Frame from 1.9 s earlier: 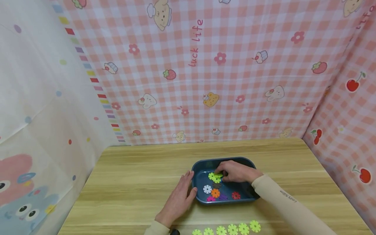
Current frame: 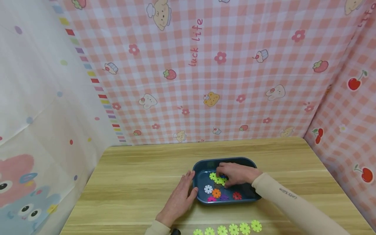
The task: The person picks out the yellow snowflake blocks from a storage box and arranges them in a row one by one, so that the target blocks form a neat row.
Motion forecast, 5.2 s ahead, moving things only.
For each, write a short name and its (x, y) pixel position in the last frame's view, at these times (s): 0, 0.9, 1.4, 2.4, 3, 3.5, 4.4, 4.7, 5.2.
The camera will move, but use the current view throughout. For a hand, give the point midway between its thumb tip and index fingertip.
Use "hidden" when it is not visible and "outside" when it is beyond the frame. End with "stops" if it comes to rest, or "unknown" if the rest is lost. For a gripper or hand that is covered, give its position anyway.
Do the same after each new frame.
yellow snowflake block: (223, 181) (220, 179) (220, 180) (222, 172) (231, 173) (240, 177) (260, 194) (265, 203) (269, 216)
right hand: (218, 179) (215, 178) (215, 178) (218, 172) (225, 172) (235, 176) (254, 192) (259, 200) (261, 212)

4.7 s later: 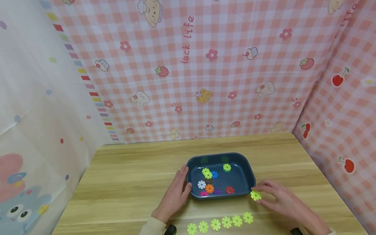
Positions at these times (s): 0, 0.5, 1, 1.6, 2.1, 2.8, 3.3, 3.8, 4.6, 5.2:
yellow snowflake block: (256, 195) (259, 208) (259, 213) stops
right hand: (251, 193) (252, 205) (252, 210) (251, 212) (250, 207) (234, 181) (221, 168) (211, 163) (205, 169) (205, 173)

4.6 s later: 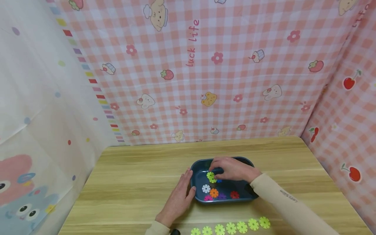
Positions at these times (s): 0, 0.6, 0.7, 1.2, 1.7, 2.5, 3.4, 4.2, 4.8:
yellow snowflake block: (213, 179) (212, 179) (212, 179) (213, 178) (213, 179) (215, 174) (219, 173) (230, 175) (246, 178)
right hand: (210, 172) (210, 177) (209, 177) (210, 178) (210, 178) (212, 173) (216, 172) (226, 174) (241, 177)

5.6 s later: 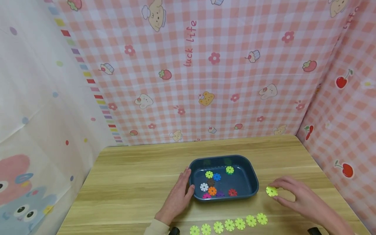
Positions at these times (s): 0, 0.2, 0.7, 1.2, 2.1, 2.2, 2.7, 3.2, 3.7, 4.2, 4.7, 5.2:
yellow snowflake block: (271, 191) (276, 197) (274, 212) (272, 215) stops
right hand: (266, 190) (270, 196) (268, 210) (266, 213) (265, 211) (264, 207) (253, 188) (233, 174) (220, 167) (213, 164) (208, 167) (207, 169)

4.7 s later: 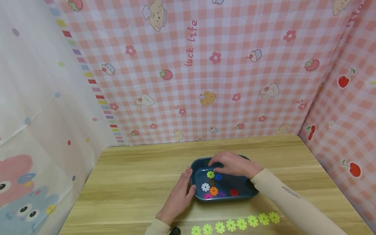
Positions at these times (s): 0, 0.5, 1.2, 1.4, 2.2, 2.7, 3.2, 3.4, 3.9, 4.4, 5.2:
yellow snowflake block: (210, 174) (210, 174) (210, 174) (210, 175) (212, 176) (212, 177) (212, 177) (213, 177) (216, 171) (224, 167) (239, 170)
right hand: (209, 167) (208, 169) (208, 172) (208, 172) (208, 175) (208, 175) (209, 175) (209, 174) (212, 167) (219, 164) (234, 165)

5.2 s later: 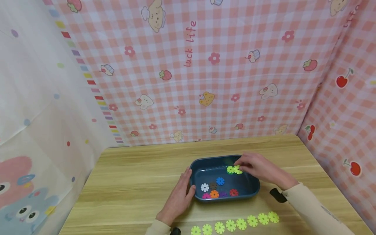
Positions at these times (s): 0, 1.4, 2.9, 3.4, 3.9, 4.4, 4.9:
yellow snowflake block: (238, 170) (277, 196) (283, 215) stops
right hand: (234, 165) (272, 189) (280, 202) (263, 187) (243, 175) (228, 169) (225, 168)

